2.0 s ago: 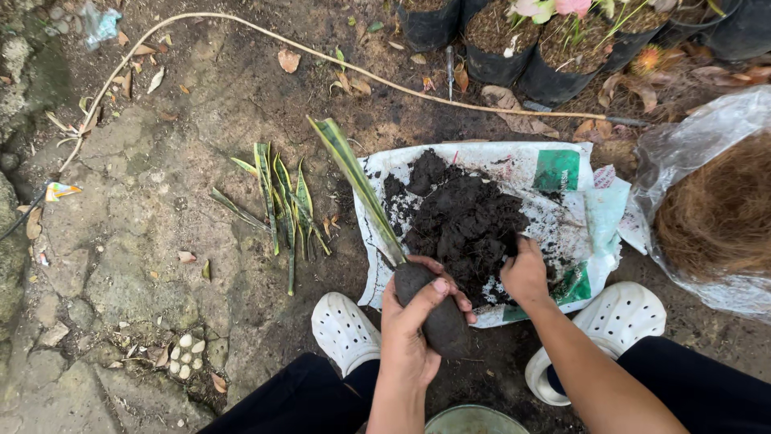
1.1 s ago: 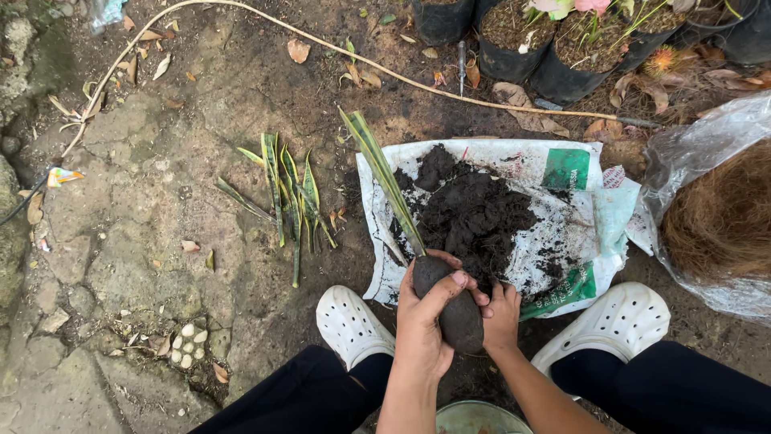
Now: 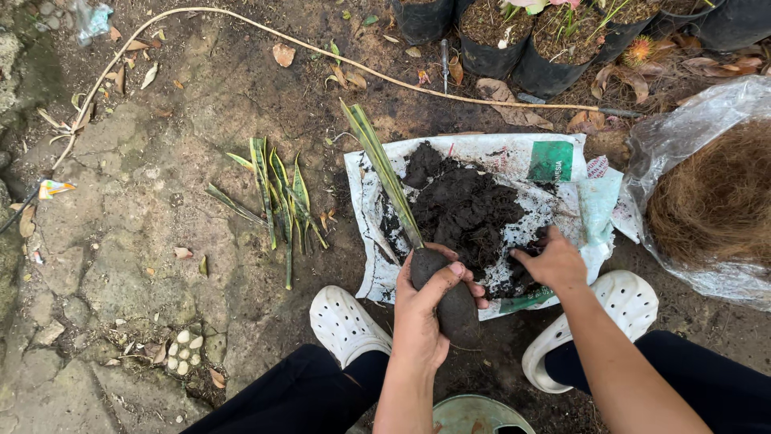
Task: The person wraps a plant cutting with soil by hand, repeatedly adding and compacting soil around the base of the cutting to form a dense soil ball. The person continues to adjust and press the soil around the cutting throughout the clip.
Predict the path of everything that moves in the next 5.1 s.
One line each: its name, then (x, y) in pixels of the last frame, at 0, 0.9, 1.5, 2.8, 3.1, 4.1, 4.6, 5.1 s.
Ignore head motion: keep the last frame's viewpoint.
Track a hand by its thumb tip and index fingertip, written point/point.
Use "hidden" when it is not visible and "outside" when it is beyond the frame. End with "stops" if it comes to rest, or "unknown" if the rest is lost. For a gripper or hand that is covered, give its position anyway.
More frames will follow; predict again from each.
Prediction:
snake plant cutting with soil ball: (434, 272) (438, 272) (438, 271) (447, 278) (450, 290) (450, 292) (446, 293) (445, 287)
handful of dark wet soil: (534, 247) (524, 246) (534, 225) (535, 246) (525, 253) (543, 268) (520, 255) (514, 248)
left hand: (458, 268)/(450, 258) (462, 267)/(453, 259) (461, 266)/(453, 258) (469, 271)/(460, 263) (472, 284)/(463, 273) (420, 265)/(458, 267) (424, 262)/(451, 266) (414, 257)/(442, 262)
right hand: (517, 253)/(549, 237) (521, 274)/(529, 232) (538, 233)/(534, 212) (537, 213)/(531, 233) (533, 210)/(516, 238) (563, 207)/(539, 243) (558, 205)/(519, 228) (553, 206)/(516, 226)

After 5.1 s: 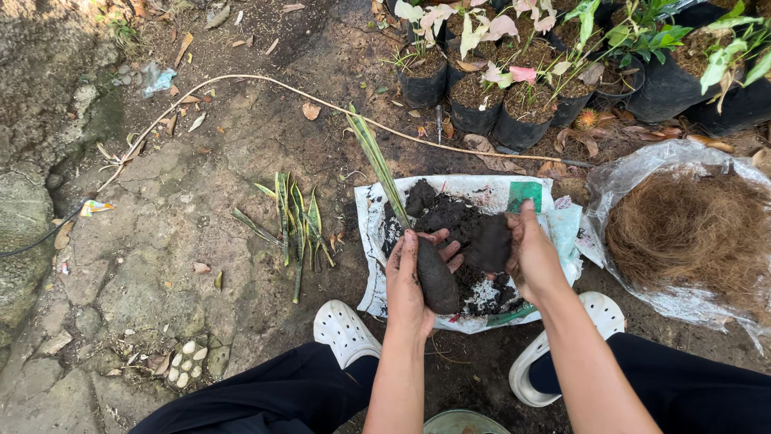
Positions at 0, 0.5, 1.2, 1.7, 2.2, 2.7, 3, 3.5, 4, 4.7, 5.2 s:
snake plant cutting with soil ball: (431, 260) (420, 259) (410, 257) (391, 258) (434, 264) (450, 245) (452, 253) (458, 244) (473, 240) (461, 242) (456, 251)
handful of dark wet soil: (489, 244) (446, 256) hidden hidden hidden hidden hidden hidden hidden hidden hidden
left hand: (407, 234)/(430, 241) (390, 238)/(413, 238) (431, 245)/(418, 233) (399, 240)/(388, 239) (396, 237)/(436, 234) (468, 248)/(449, 221) (427, 234)/(441, 211) (420, 225)/(432, 218) (442, 242)/(429, 210) (439, 232)/(429, 202) (413, 235)/(425, 212)
right hand: (518, 207)/(490, 226) (450, 276)/(442, 248) (441, 272)/(436, 252) (442, 308)/(433, 255) (480, 221)/(443, 221) (471, 224)/(451, 234) (482, 225)/(448, 228) (482, 226)/(455, 220) (486, 225)/(467, 210) (448, 255)/(447, 222) (477, 234)/(454, 221)

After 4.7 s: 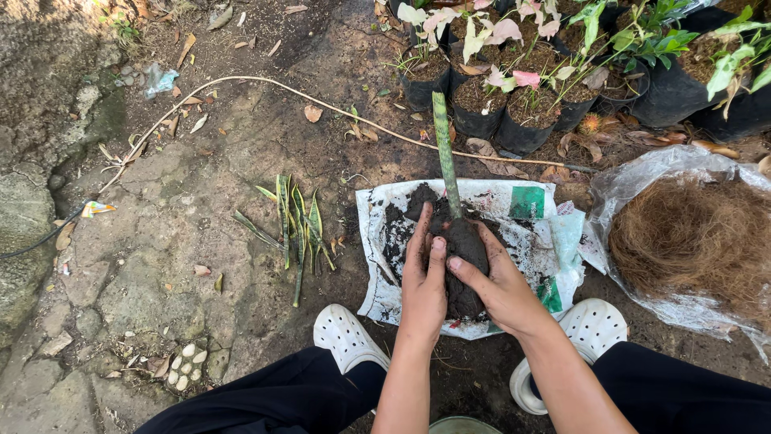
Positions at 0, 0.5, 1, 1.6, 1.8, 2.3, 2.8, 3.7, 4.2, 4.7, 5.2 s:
left hand: (441, 238)/(430, 207) (414, 241)/(426, 217) (430, 243)/(424, 216) (441, 239)/(451, 224) (446, 239)/(449, 222) (426, 237)/(448, 228) (427, 242)/(454, 228) (459, 258)/(462, 232) (461, 259)/(463, 239) (460, 263)/(459, 241) (438, 251)/(444, 226)
right hand: (449, 261)/(448, 228) (479, 239)/(455, 226) (453, 245)/(451, 235) (461, 253)/(455, 230) (452, 281)/(451, 232) (450, 265)/(451, 231) (480, 234)/(459, 214) (483, 233)/(461, 233) (473, 241)/(456, 240) (483, 240)/(462, 237) (496, 231)/(458, 229)

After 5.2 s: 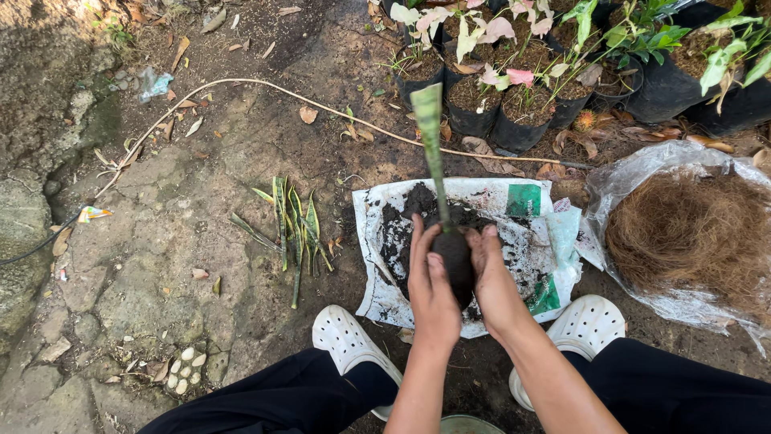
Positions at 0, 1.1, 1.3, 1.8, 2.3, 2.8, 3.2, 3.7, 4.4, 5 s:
snake plant cutting with soil ball: (453, 257) (440, 259) (438, 262) (435, 255) (439, 262) (450, 271) (448, 270) (447, 259) stops
left hand: (433, 253)/(440, 229) (416, 244)/(423, 230) (408, 245)/(425, 231) (418, 243)/(429, 230) (426, 242)/(434, 232) (417, 249)/(435, 224) (436, 248)/(435, 226) (429, 243)/(430, 223) (415, 242)/(431, 225) (420, 246)/(434, 226)
right hand: (491, 233)/(453, 231) (475, 239)/(437, 239) (458, 241)/(431, 240) (456, 244)/(429, 241) (457, 246)/(432, 242) (453, 247)/(443, 239) (458, 245)/(435, 243) (460, 243)/(439, 238) (432, 268)/(433, 239) (468, 241)/(445, 232)

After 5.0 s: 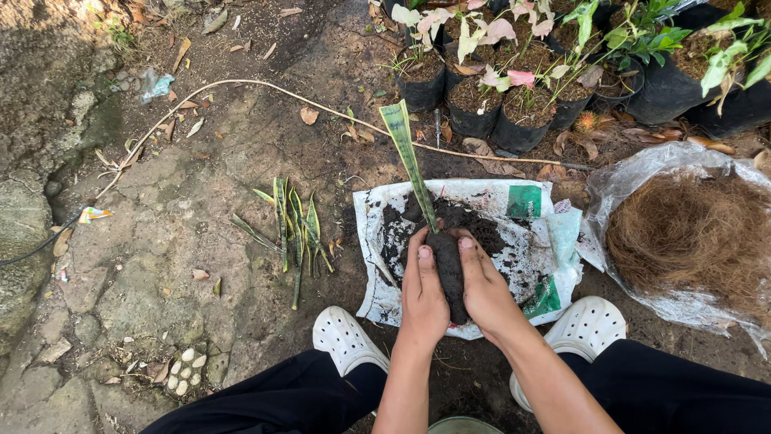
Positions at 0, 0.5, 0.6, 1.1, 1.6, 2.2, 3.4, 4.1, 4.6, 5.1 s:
snake plant cutting with soil ball: (446, 259) (446, 258) (446, 258) (442, 262) (446, 264) (439, 263) (440, 252) (445, 253) (463, 256) (470, 252)
left hand: (421, 248)/(435, 228) (417, 244)/(434, 227) (418, 243)/(435, 227) (410, 244)/(441, 237) (412, 247)/(441, 235) (414, 244)/(428, 233) (402, 242)/(427, 231) (417, 244)/(428, 218) (403, 251)/(418, 216) (457, 257)/(426, 214)
right hand: (469, 243)/(445, 234) (433, 262)/(434, 237) (438, 258)/(434, 239) (453, 247)/(435, 239) (446, 258)/(437, 237) (453, 244)/(429, 251) (469, 240)/(444, 237) (461, 240)/(446, 238) (472, 243)/(450, 233) (488, 233)/(471, 229)

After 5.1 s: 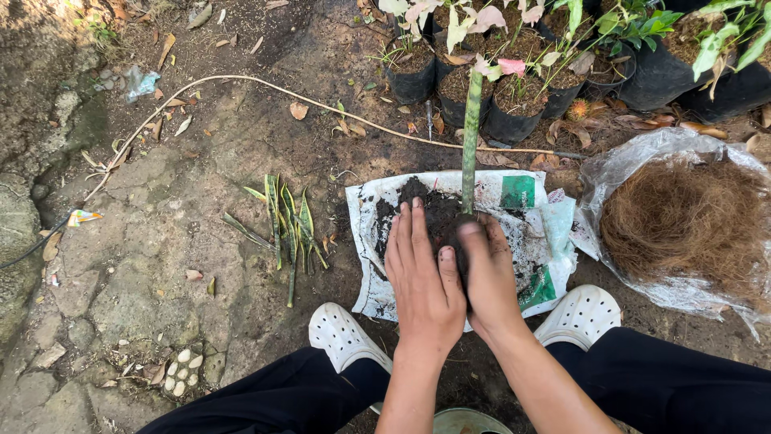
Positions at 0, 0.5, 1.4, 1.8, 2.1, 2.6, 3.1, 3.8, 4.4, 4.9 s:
snake plant cutting with soil ball: (460, 244) (445, 253) (432, 265) (426, 269) (414, 269) (439, 262) (431, 261) (409, 248) (452, 240) (464, 238)
left hand: (446, 249)/(414, 206) (413, 241)/(384, 211) (390, 242)/(384, 206) (381, 243)/(396, 208) (364, 247)/(357, 209) (359, 245)/(363, 205) (401, 243)/(369, 206) (393, 239)/(415, 225) (425, 241)/(413, 210) (479, 278)/(443, 212)
right hand: (478, 224)/(461, 220) (470, 232)/(452, 221) (442, 247)/(423, 235) (427, 256)/(413, 245) (424, 257)/(412, 248) (454, 245)/(427, 234) (445, 254)/(420, 238) (499, 212)/(469, 196) (490, 226)/(453, 219) (503, 211)/(457, 212)

